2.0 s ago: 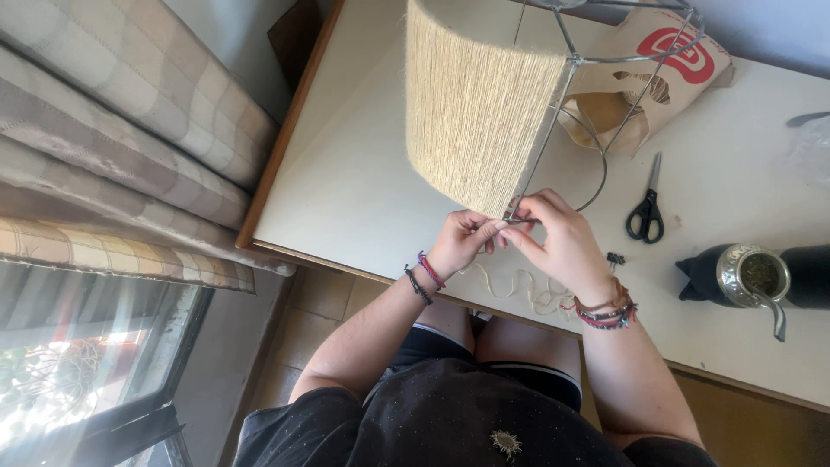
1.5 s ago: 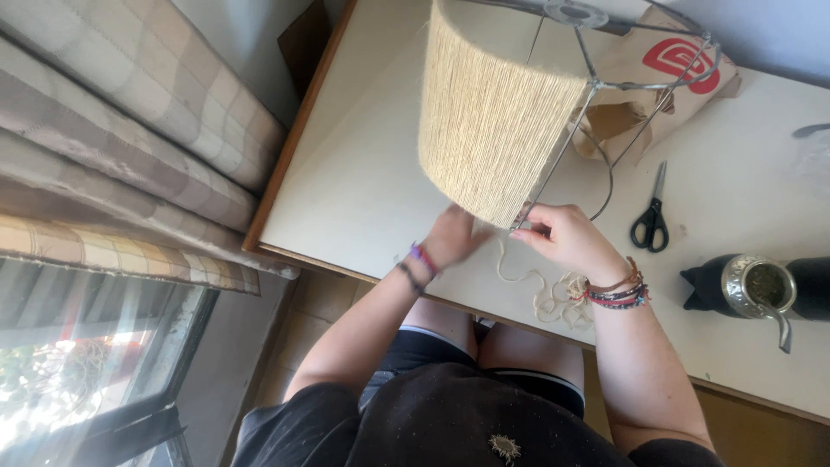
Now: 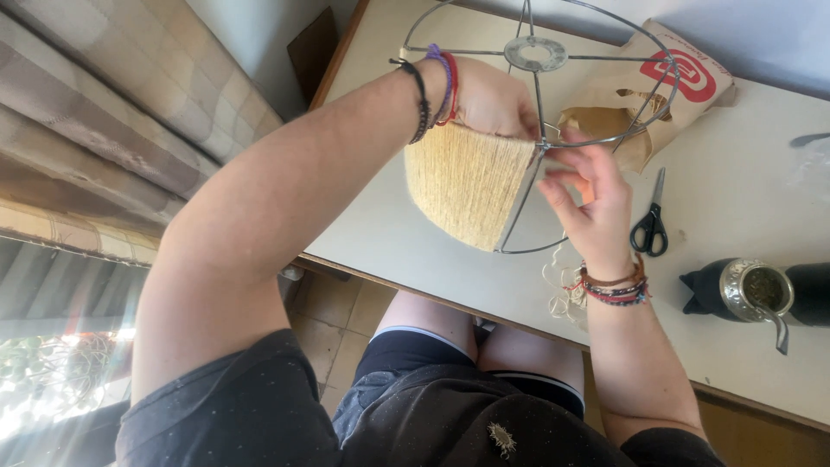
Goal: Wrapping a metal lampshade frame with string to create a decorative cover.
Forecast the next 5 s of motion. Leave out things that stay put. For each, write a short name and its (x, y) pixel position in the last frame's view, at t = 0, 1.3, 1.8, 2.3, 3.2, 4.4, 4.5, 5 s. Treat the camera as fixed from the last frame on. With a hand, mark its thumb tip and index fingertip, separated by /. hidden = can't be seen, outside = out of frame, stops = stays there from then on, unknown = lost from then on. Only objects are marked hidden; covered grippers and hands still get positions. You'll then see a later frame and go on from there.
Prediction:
metal lampshade frame partly wrapped in string: (534, 130) (543, 117) (545, 119) (535, 126) (532, 110) (532, 122) (532, 122) (535, 134)
loose bundle of beige string: (565, 288) (546, 264) (533, 206) (525, 207) (556, 213) (562, 160) (571, 156) (579, 162)
left hand: (518, 148)/(516, 160) (538, 313)/(538, 309) (503, 259)/(495, 250) (498, 252)/(504, 257) (506, 241)/(509, 256) (505, 246)/(508, 262) (504, 248)/(507, 263) (503, 254)/(505, 271)
right hand: (539, 187)/(560, 145) (562, 153)/(552, 163) (561, 147)/(552, 162) (555, 159)/(546, 169) (545, 308)/(556, 319) (584, 269)/(586, 262) (596, 230)/(603, 230) (628, 135)/(619, 139)

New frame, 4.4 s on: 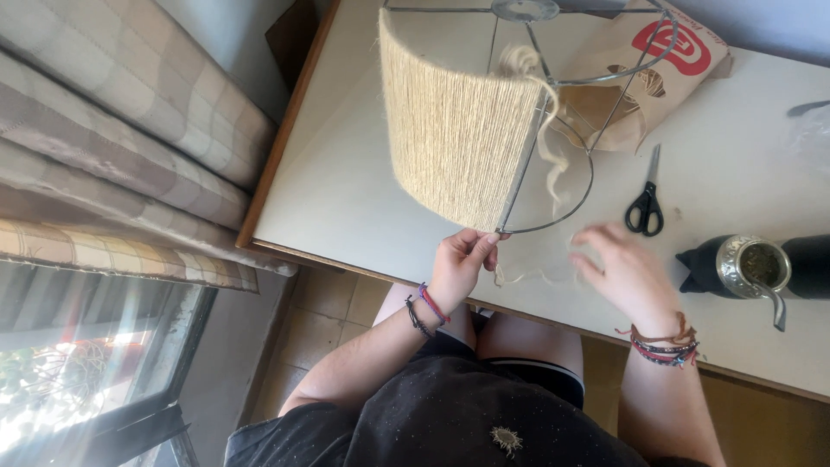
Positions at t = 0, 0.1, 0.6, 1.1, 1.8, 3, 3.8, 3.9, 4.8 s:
metal lampshade frame partly wrapped in string: (519, 104) (519, 103) (523, 116) (534, 111) (522, 98) (523, 122) (516, 123) (511, 118) (529, 107)
loose bundle of beige string: (551, 143) (561, 137) (567, 144) (736, 365) (529, 249) (515, 248) (526, 208) (539, 215) (590, 66)
left hand: (496, 234)/(501, 250) (495, 235)/(499, 251) (494, 242)/(498, 259) (495, 240)/(501, 252) (497, 229)/(494, 251) (501, 87)/(478, 107) (513, 135)/(484, 130) (514, 124)/(481, 119) (586, 71)/(584, 98)
right hand: (578, 253)/(579, 246) (587, 213)/(595, 214) (616, 114)/(607, 119) (668, 300)/(662, 321) (554, 212)/(572, 192) (502, 239)/(492, 209) (527, 181)/(548, 133) (509, 199)/(520, 181) (499, 239)/(510, 243)

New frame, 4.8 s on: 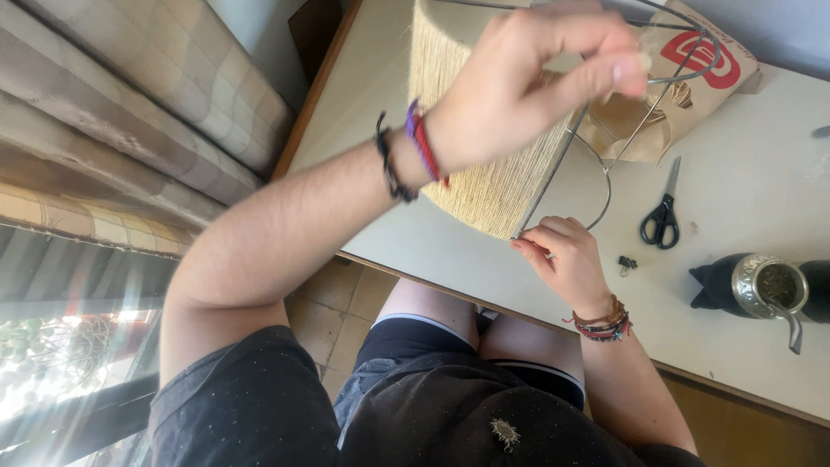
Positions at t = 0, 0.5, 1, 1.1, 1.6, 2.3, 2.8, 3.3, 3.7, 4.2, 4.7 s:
metal lampshade frame partly wrapped in string: (555, 110) (565, 91) (554, 101) (550, 101) (546, 109) (547, 105) (547, 112) (550, 114) (548, 99) (548, 98) (550, 117)
loose bundle of beige string: (629, 71) (543, 205) (542, 172) (538, 172) (544, 169) (564, 210) (540, 168) (575, 196) (604, 373) (546, 205) (540, 214)
left hand: (638, 75)/(628, 103) (518, 278)/(530, 274) (504, 234)/(504, 230) (502, 237)/(502, 234) (509, 241)/(508, 246) (510, 240)/(509, 244) (516, 241)/(516, 249) (513, 242)/(513, 249) (512, 233)/(513, 244) (511, 234)/(510, 243) (508, 242)/(501, 231)
right hand: (514, 241)/(525, 246) (532, 219)/(532, 224) (530, 226)/(526, 227) (528, 227)/(524, 228) (583, 191)/(581, 187) (574, 289)/(562, 307) (585, 234)/(608, 229) (594, 239)/(595, 256) (584, 276)/(581, 283) (571, 220)/(597, 211) (519, 245)/(530, 248)

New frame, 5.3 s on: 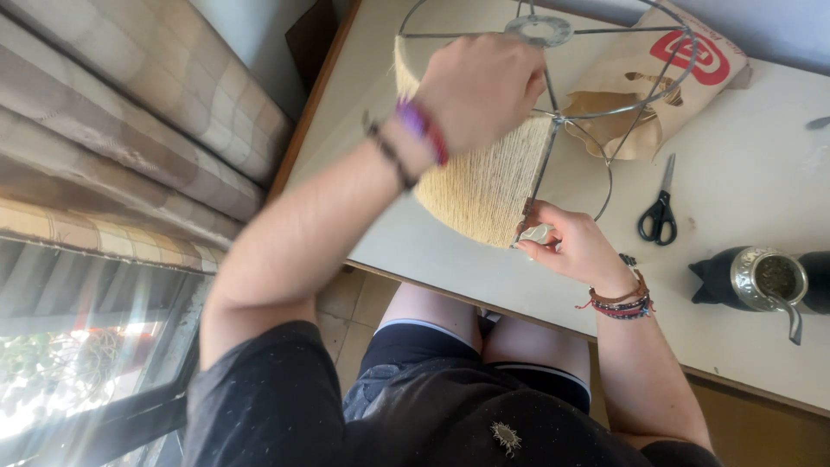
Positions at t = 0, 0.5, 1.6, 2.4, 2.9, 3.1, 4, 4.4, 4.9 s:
metal lampshade frame partly wrapped in string: (538, 119) (551, 117) (548, 120) (560, 101) (545, 107) (553, 108) (556, 103) (548, 94) (557, 111)
loose bundle of beige string: (536, 233) hidden (586, 93) (600, 154) (527, 204) (525, 211) (545, 190) (554, 197) (574, 165)
right hand: (524, 244)/(522, 224) (531, 243)/(551, 180) (513, 254)/(543, 256) (542, 244)/(539, 233) (530, 241)/(541, 231) (530, 240)/(541, 230) (544, 180)/(558, 186) (572, 302)/(574, 312) (579, 218)/(599, 211)

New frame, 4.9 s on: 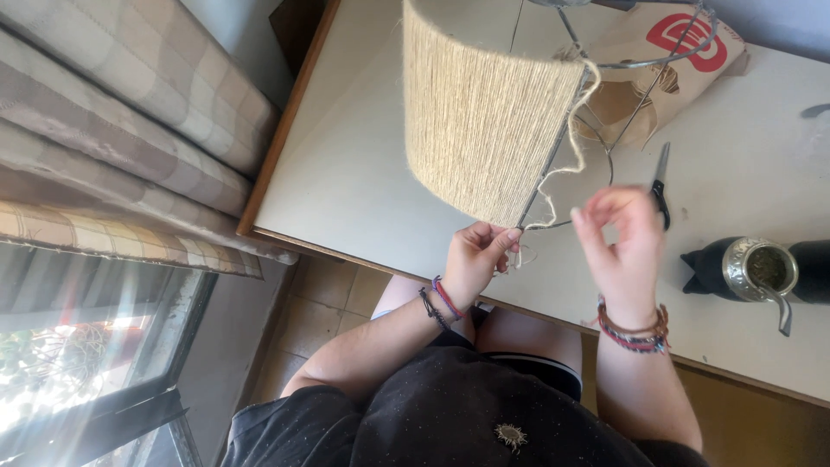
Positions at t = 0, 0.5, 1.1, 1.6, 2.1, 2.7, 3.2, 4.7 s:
metal lampshade frame partly wrapped in string: (551, 100) (555, 117) (557, 119) (561, 94) (560, 93) (561, 114) (547, 132) (527, 124)
loose bundle of beige string: (568, 156) (597, 162) (672, 44) (573, 254) (574, 229) (575, 202) (572, 195) (514, 191)
left hand: (517, 230)/(515, 239) (514, 238)/(511, 249) (509, 241)/(511, 250) (511, 225)/(511, 233) (515, 216)/(506, 222) (523, 95)/(517, 103) (532, 152)/(512, 158) (572, 75)/(554, 102)
right hand: (573, 211)/(594, 204) (630, 245)/(613, 261) (781, 125)/(713, 179) (572, 253)/(583, 251) (520, 225)/(522, 218) (519, 239)/(512, 229) (553, 196)/(549, 152) (563, 145)/(562, 139)

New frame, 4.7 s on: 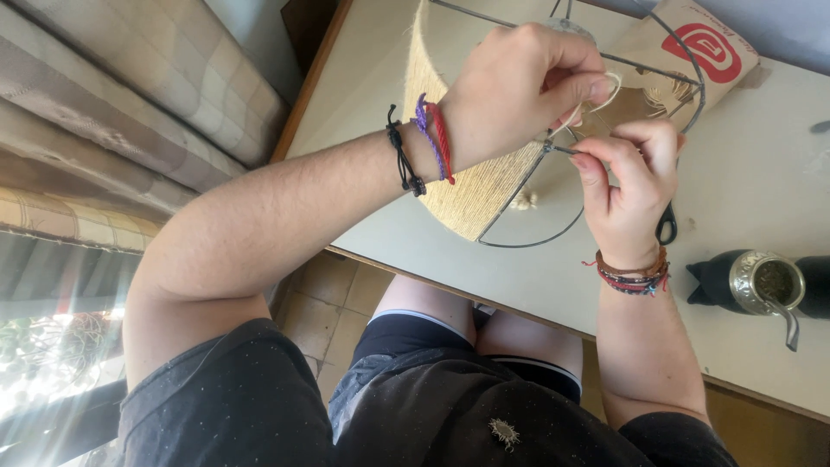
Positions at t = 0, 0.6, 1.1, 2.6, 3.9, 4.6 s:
metal lampshade frame partly wrapped in string: (547, 130) (544, 131) (553, 128) (564, 102) (569, 129) (554, 143)
loose bundle of beige string: (529, 197) (543, 201) (575, 126) (496, 266) hidden (561, 170)
left hand: (601, 83)/(580, 109) (533, 272)/(540, 266) (479, 261)/(496, 262) (514, 230)/(513, 233) unknown
right hand: (583, 153)/(581, 146) (581, 149)/(579, 147) (608, 133)/(608, 136) (528, 235)/(533, 210) (532, 252)/(559, 187) (518, 261)/(528, 242)

